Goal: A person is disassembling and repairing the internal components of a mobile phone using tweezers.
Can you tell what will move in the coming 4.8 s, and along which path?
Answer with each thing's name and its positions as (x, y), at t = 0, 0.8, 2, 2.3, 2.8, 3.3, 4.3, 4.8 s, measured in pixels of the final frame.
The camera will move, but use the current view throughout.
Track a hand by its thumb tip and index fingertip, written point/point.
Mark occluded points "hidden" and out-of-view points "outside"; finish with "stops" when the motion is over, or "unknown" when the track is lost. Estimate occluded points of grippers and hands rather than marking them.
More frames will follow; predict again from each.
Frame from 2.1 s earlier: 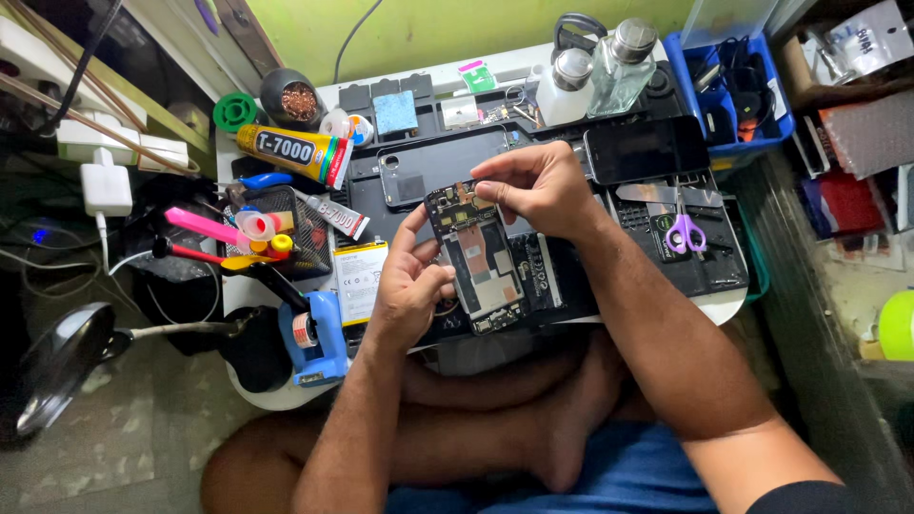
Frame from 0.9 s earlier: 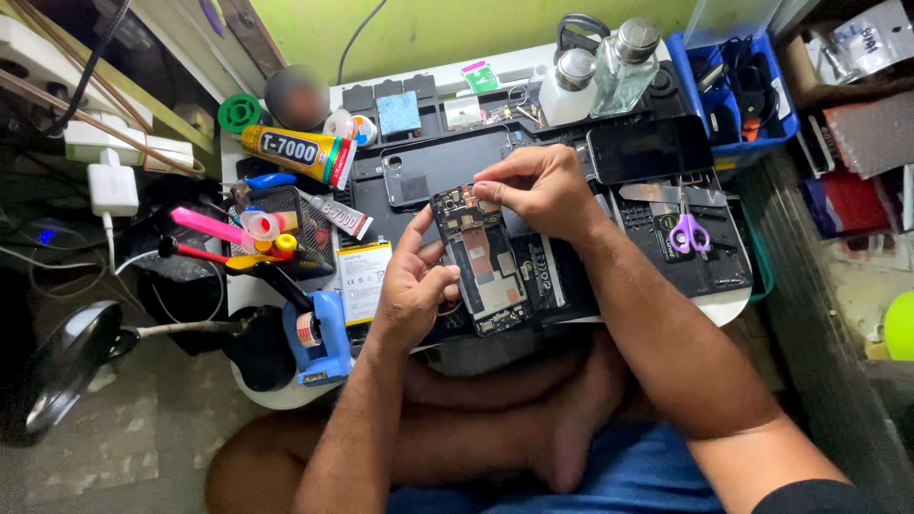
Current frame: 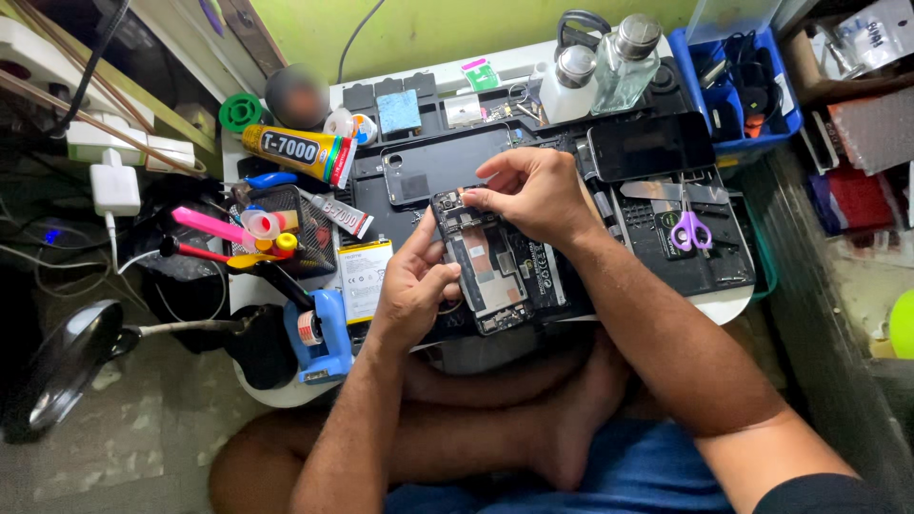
opened phone chassis with circuit board: (481, 261) (479, 266) (480, 281) stops
left hand: (462, 265)/(443, 202) (455, 268)/(439, 212) (456, 234)/(444, 237) (457, 236)/(446, 234) (441, 233)/(441, 203) (442, 234)/(439, 203) (470, 265)/(440, 202) (473, 267)/(438, 202)
right hand: (467, 197)/(479, 175) (466, 207)/(475, 203) (476, 212)/(462, 212) (475, 215)/(461, 214) (485, 219)/(463, 201) (488, 219)/(468, 193) (484, 233)/(483, 224) (478, 231)/(467, 213)

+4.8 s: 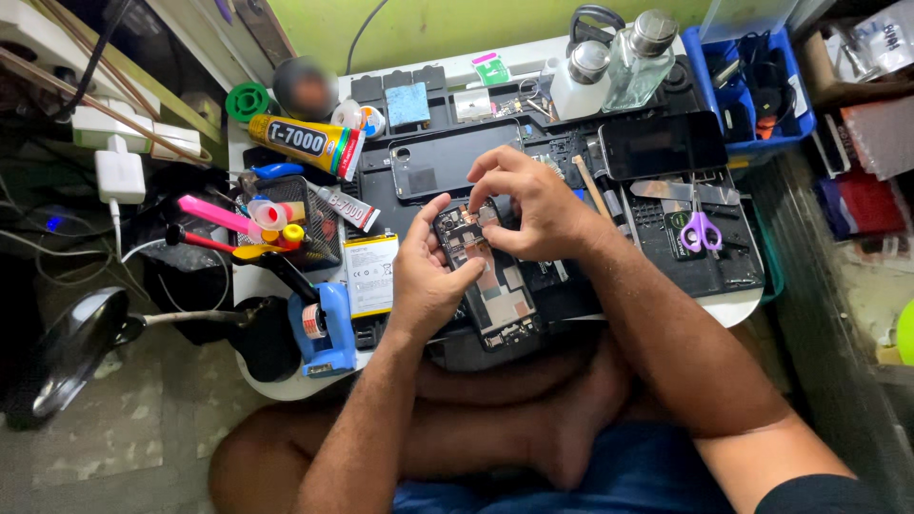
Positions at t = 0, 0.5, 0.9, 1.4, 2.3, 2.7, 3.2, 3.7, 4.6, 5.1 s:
left hand: (480, 263)/(447, 196) (483, 263)/(447, 195) (482, 268)/(453, 198) (480, 266)/(461, 199) (485, 268)/(462, 213) (484, 270)/(460, 214) (483, 269)/(460, 213) (483, 268)/(462, 206) (443, 236)/(445, 200) (442, 237)/(446, 202)
right hand: (487, 227)/(476, 208) (481, 226)/(482, 209) (479, 217)/(491, 211) (480, 218)/(492, 218) (525, 214)/(495, 213) (523, 222)/(498, 214) (516, 224)/(513, 221) (494, 223)/(498, 213) (493, 209)/(491, 210) (495, 211)/(493, 209)

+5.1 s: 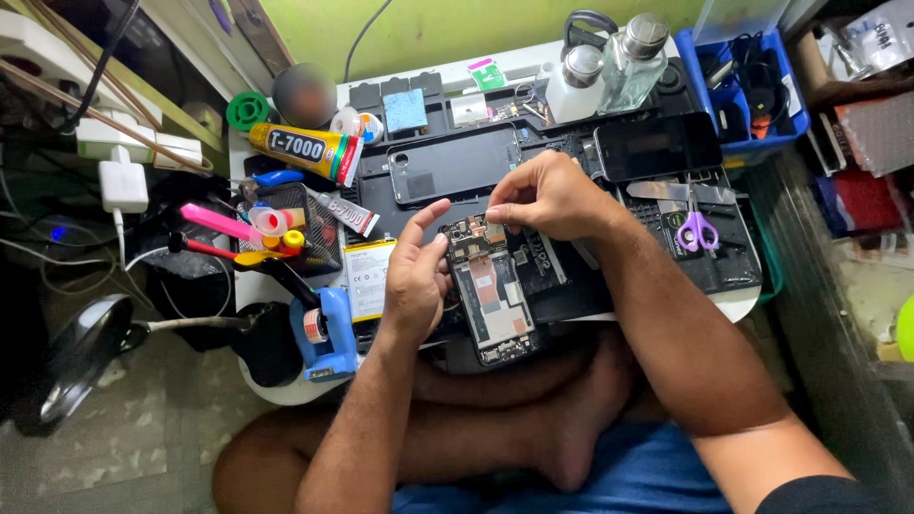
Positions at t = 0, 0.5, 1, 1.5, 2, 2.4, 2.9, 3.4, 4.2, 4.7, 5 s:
left hand: (439, 241)/(443, 205) (447, 248)/(442, 211) (453, 248)/(449, 206) (464, 244)/(455, 212) (463, 239)/(454, 213) (469, 242)/(452, 212) (468, 244)/(452, 214) (463, 244)/(456, 214) (471, 257)/(460, 209) stops
right hand: (491, 214)/(489, 212) (489, 218)/(490, 213) (482, 222)/(483, 211) (493, 228)/(478, 214) (509, 223)/(479, 204) (493, 221)/(490, 211) (497, 223)/(493, 210) (495, 240)/(479, 220) (479, 245)/(470, 219) (481, 256)/(469, 222) (482, 253)/(471, 223)

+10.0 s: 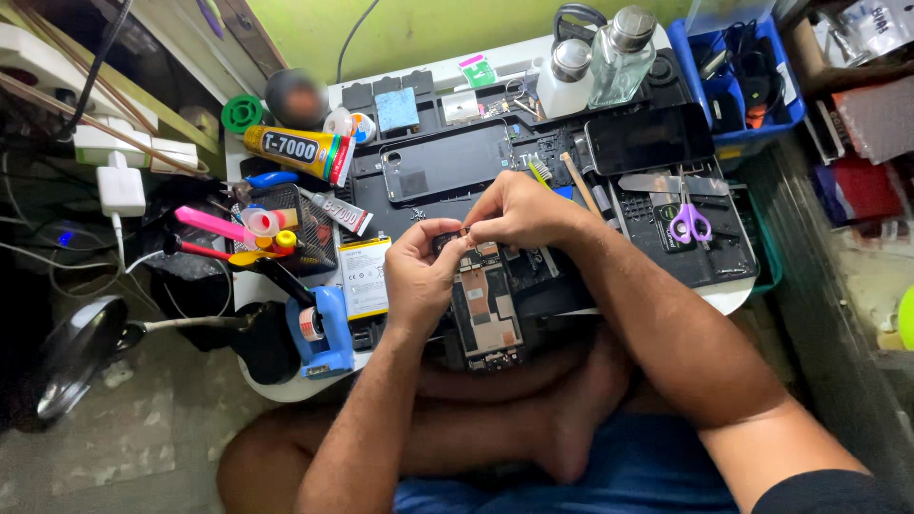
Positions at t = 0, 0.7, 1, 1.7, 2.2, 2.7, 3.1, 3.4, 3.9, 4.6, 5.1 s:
opened phone chassis with circuit board: (483, 296) (481, 292) (482, 290) (471, 292) (474, 285) (475, 296) (477, 308) stops
left hand: (462, 241)/(458, 224) (452, 238)/(452, 220) (444, 240)/(446, 214) (443, 259)/(441, 232) (445, 251)/(437, 223) (467, 250)/(451, 225) (472, 257)/(472, 241) (478, 253)/(474, 242) (478, 255)/(475, 243) (486, 255)/(472, 244) (486, 255)/(474, 244)
right hand: (470, 236)/(460, 233) (464, 234)/(455, 229) (463, 235)/(454, 228) (537, 181)/(541, 135) (526, 199)/(500, 172) (497, 235)/(485, 226) (495, 249)/(484, 235) (498, 246)/(481, 226) (498, 252)/(480, 225) (498, 259)/(480, 227) (496, 267)/(475, 233)

